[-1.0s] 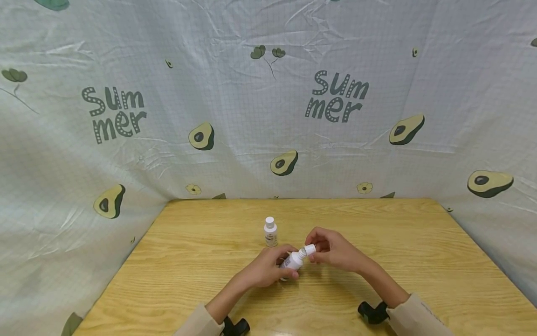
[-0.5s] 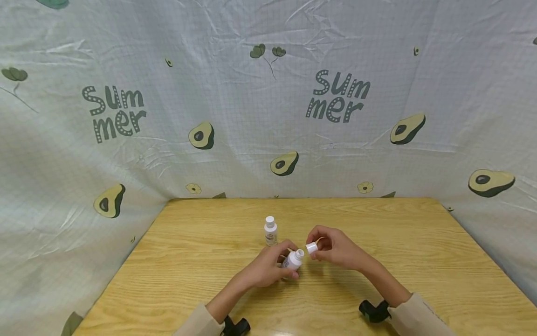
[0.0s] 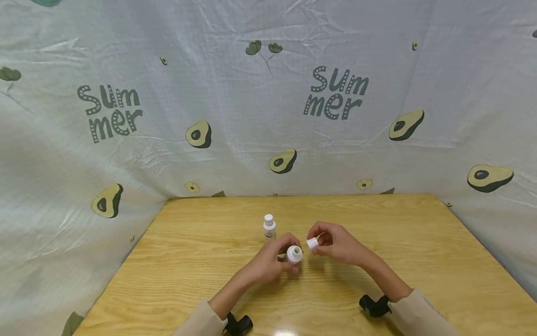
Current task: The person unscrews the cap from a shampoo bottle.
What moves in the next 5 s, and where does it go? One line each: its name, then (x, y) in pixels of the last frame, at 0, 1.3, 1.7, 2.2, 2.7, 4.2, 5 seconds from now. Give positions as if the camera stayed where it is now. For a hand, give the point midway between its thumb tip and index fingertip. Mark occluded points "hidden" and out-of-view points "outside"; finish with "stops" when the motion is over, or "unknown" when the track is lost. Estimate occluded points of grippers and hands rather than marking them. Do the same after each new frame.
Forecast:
small white shampoo bottle: (294, 256) (305, 213) stops
white bottle cap: (312, 243) (323, 238) (325, 236) (327, 234) (330, 226) (324, 217) (323, 219)
left hand: (297, 260) (307, 211) (307, 211) (304, 212) (300, 226) (265, 228) (268, 228)
right hand: (307, 246) (316, 240) (319, 238) (321, 236) (323, 225) (319, 218) (318, 220)

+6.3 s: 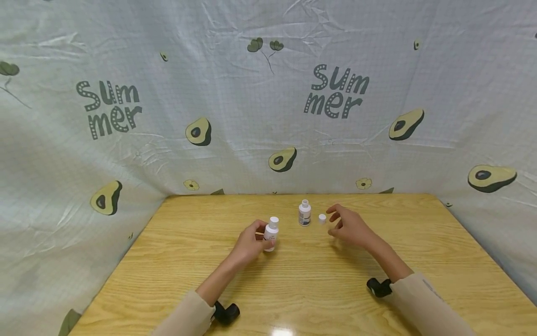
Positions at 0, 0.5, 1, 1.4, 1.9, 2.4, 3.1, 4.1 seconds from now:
small white shampoo bottle: (271, 235) (279, 247) (285, 252) (285, 254) (287, 258) stops
white bottle cap: (274, 221) (284, 233) (291, 239) (292, 242) (295, 245) (299, 247) stops
left hand: (270, 234) (278, 247) (285, 253) (287, 256) (290, 258) (293, 261) stops
right hand: (324, 222) (313, 235) (304, 241) (301, 243) (298, 244) (297, 248) stops

